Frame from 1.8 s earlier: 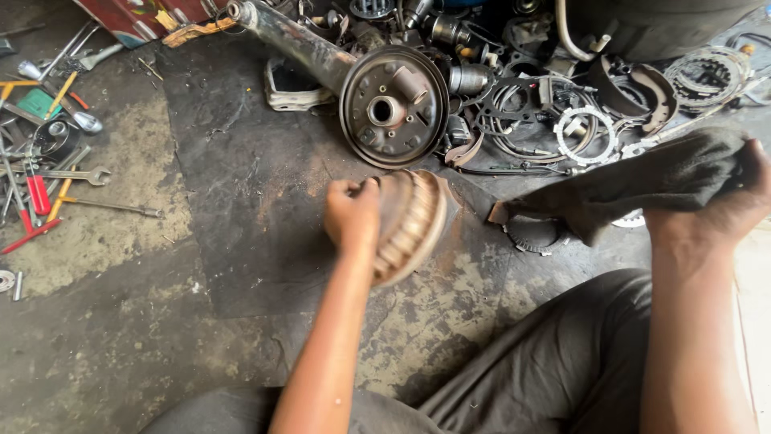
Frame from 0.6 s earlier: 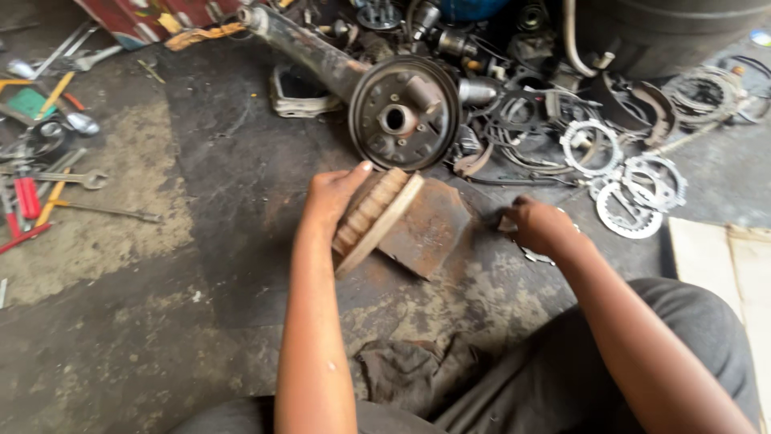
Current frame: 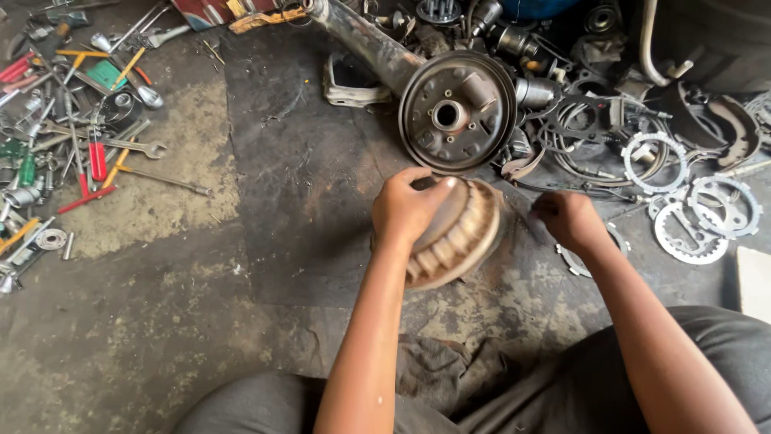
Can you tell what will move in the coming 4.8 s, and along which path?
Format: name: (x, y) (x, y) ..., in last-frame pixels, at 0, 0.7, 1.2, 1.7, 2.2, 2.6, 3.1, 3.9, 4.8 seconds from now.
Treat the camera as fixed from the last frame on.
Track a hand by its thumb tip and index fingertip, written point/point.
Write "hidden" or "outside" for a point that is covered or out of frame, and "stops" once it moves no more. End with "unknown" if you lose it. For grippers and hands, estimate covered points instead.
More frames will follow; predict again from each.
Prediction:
rusty finned brake drum: (448, 234) (474, 236) (459, 209) (449, 210) (451, 209) (448, 205) (450, 203) (468, 201) (467, 206)
small brown sandpaper piece: (537, 218) (534, 172) (521, 163) (500, 163) (506, 176) (497, 164) (468, 166) (515, 165) (521, 162)
left hand: (453, 180)/(429, 173) (484, 173)/(480, 180) (429, 202)/(456, 149) (411, 212)/(426, 165) (406, 216)/(424, 169) (413, 210)/(428, 166) (428, 207)/(444, 164) (434, 205)/(452, 163) (450, 203)/(458, 162)
right hand: (532, 211)/(534, 205) (547, 170)/(540, 169) (522, 163)/(524, 159) (509, 182)/(499, 159) (512, 182)/(502, 170) (503, 183)/(501, 163) (501, 193)/(485, 179) (527, 179)/(514, 163) (509, 192)/(492, 181)

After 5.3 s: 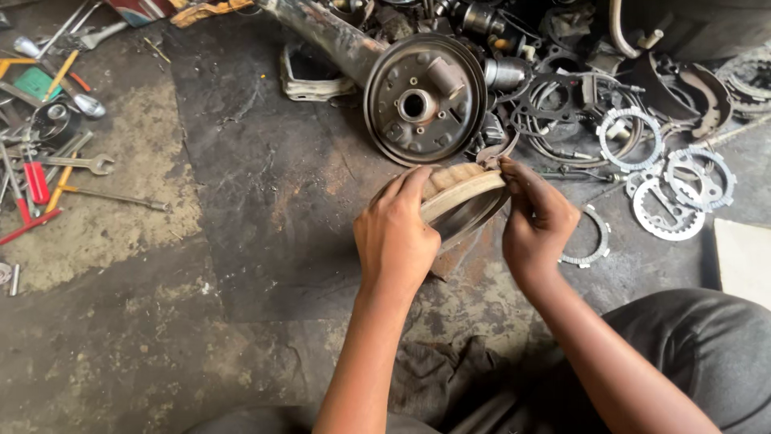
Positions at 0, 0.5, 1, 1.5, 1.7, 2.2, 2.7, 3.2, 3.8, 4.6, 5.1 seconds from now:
rusty finned brake drum: (453, 207) (450, 203) (442, 213) (442, 210) (437, 214) (438, 217) (433, 215) (426, 218) (428, 213) (427, 214) (436, 212)
small brown sandpaper piece: (501, 164) (491, 161) (502, 185) (499, 167) (494, 170) (494, 209) hidden hidden hidden (472, 155) (488, 208)
left hand: (412, 213)/(427, 164) (412, 217)/(423, 169) (395, 222)/(410, 170) (391, 222)/(400, 169) (390, 226)/(401, 172) (391, 226)/(401, 170) (383, 221)/(386, 177) (380, 224)/(381, 177) (381, 219)/(381, 173) (382, 220)/(385, 174) (388, 218)/(392, 173)
right hand: (512, 179)/(504, 163) (510, 188)/(504, 174) (503, 187)/(498, 176) (505, 188)/(498, 177) (505, 181)/(498, 174) (494, 202)/(486, 193) (496, 209)/(485, 203) (490, 209)/(477, 203) (489, 193)/(483, 191) (482, 169)/(470, 154) (484, 200)/(475, 198)

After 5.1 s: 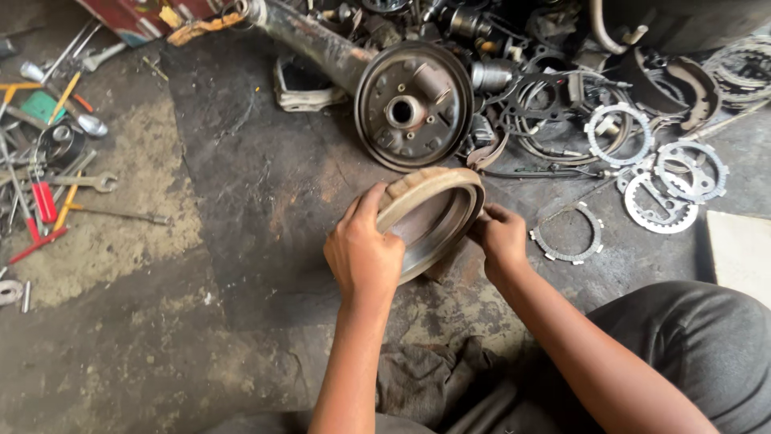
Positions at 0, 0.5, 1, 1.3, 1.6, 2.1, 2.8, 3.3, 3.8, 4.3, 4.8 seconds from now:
rusty finned brake drum: (425, 222) (429, 219) (430, 219) (438, 218) (440, 213) (448, 212) (459, 207) (442, 213) (417, 225) (441, 218) (449, 213)
small brown sandpaper piece: (482, 215) (490, 199) (487, 212) (486, 218) (488, 171) (499, 160) (516, 145) (493, 155) (472, 171) (513, 160) (499, 191)
left hand: (379, 228)/(381, 186) (381, 225)/(382, 183) (385, 224)/(386, 182) (393, 227)/(395, 184) (401, 227)/(398, 182) (402, 218)/(406, 181) (423, 209)/(425, 168) (398, 243)/(396, 171) (377, 221)/(375, 193) (449, 244)/(444, 182) (451, 205)/(427, 184)
right hand: (477, 207)/(469, 205) (486, 193)/(479, 192) (486, 177)/(478, 172) (487, 218)/(480, 208) (498, 176)/(492, 163) (497, 189)/(488, 182) (545, 140)/(532, 141) (520, 140)/(505, 145) (487, 167)/(473, 165) (531, 147)/(526, 145) (499, 190)/(496, 185)

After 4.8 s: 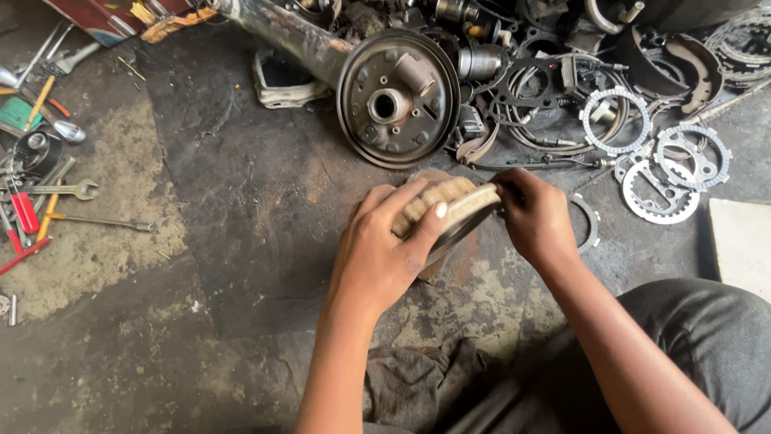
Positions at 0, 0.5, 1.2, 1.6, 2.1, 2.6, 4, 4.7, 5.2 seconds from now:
rusty finned brake drum: (441, 217) (434, 224) (445, 206) (447, 213) (433, 244) (431, 231) stops
small brown sandpaper piece: (498, 188) (501, 176) (479, 149) (470, 159) (458, 171) (489, 140) hidden (485, 150) (481, 148)
left hand: (442, 210)/(418, 185) (441, 239)/(414, 168) (464, 221)/(432, 162) (405, 171)/(430, 160) (400, 182)/(425, 172) (390, 179)/(414, 170) (385, 174)/(414, 173) (380, 176)/(406, 170) (382, 179)/(411, 173)
right hand: (498, 187)/(495, 181) (501, 174)/(492, 169) (500, 157)/(485, 146) (445, 259)/(428, 256) (484, 184)/(467, 180) (490, 159)/(482, 155) (469, 161)/(445, 164) (485, 151)/(477, 147) (492, 143)/(481, 139)

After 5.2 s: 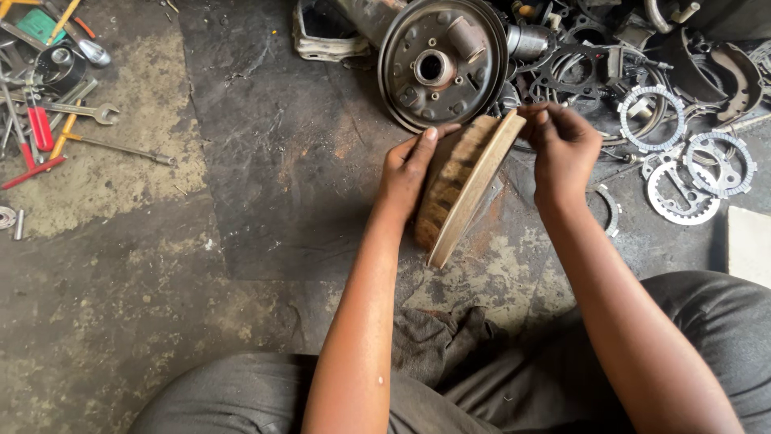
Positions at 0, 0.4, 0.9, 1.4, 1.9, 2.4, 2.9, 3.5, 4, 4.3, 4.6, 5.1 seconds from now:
rusty finned brake drum: (466, 187) (464, 194) (463, 192) (469, 196) (464, 175) (476, 191) (466, 196) (472, 195) (458, 187) (479, 198) (473, 196) (444, 168)
small brown sandpaper piece: (525, 115) (494, 121) (508, 123) (521, 125) (437, 216) (472, 167) (503, 123) (506, 141) (507, 151) (510, 140) (513, 127) (441, 196)
left hand: (433, 130)/(456, 131) (433, 133)/(456, 136) (434, 131)/(456, 131) (439, 137)/(461, 139) (424, 130)/(450, 129) (444, 133)/(465, 134) (438, 134)/(458, 139) (447, 133)/(467, 136) (421, 130)/(441, 133) (448, 137)/(469, 141) (447, 134)/(468, 138) (397, 135)/(415, 142)
right hand: (537, 110)/(527, 105) (521, 121)/(504, 117) (507, 162)/(478, 153) (534, 124)/(526, 122) (447, 262)/(434, 251) (533, 137)/(521, 132) (524, 128)/(507, 126) (521, 141)/(507, 150) (512, 152)/(506, 152) (527, 148)/(517, 139) (538, 122)/(522, 117) (445, 246)/(437, 232)

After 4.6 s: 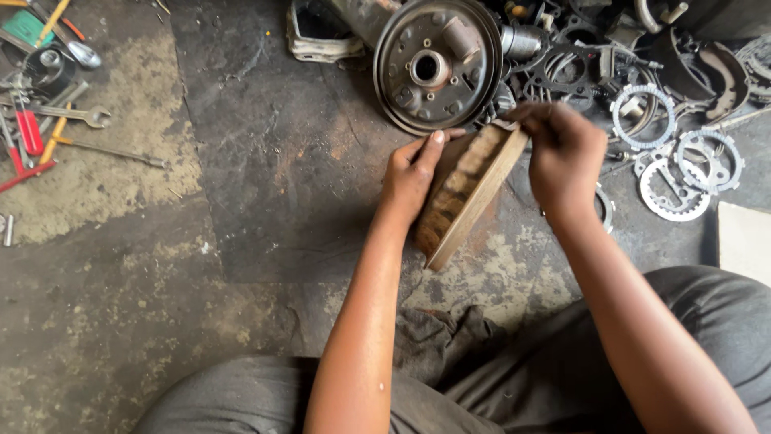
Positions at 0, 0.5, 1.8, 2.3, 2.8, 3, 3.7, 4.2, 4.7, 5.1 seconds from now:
rusty finned brake drum: (469, 193) (439, 165) (453, 185) (465, 203) (466, 172) (470, 163) (443, 182) (452, 174) (444, 154) (460, 194)
small brown sandpaper piece: (507, 123) (436, 193) (483, 103) (486, 114) (482, 109) (480, 106) hidden hidden hidden hidden
left hand: (442, 131)/(462, 134) (391, 132)/(409, 139) (422, 139)/(439, 140) (427, 148)/(437, 166) (434, 94)/(428, 122) (424, 123)/(440, 126) (424, 111)/(428, 133) (407, 130)/(420, 132) (398, 123)/(415, 145) (430, 121)/(437, 141)
right hand: (532, 117)/(516, 113) (442, 243)/(433, 230) (491, 107)/(483, 96) (501, 118)/(492, 115) (489, 152)/(477, 144) (489, 138)/(478, 123) (489, 151)/(476, 149) (476, 133)/(462, 123) (414, 228)/(404, 222) (499, 116)/(489, 111)

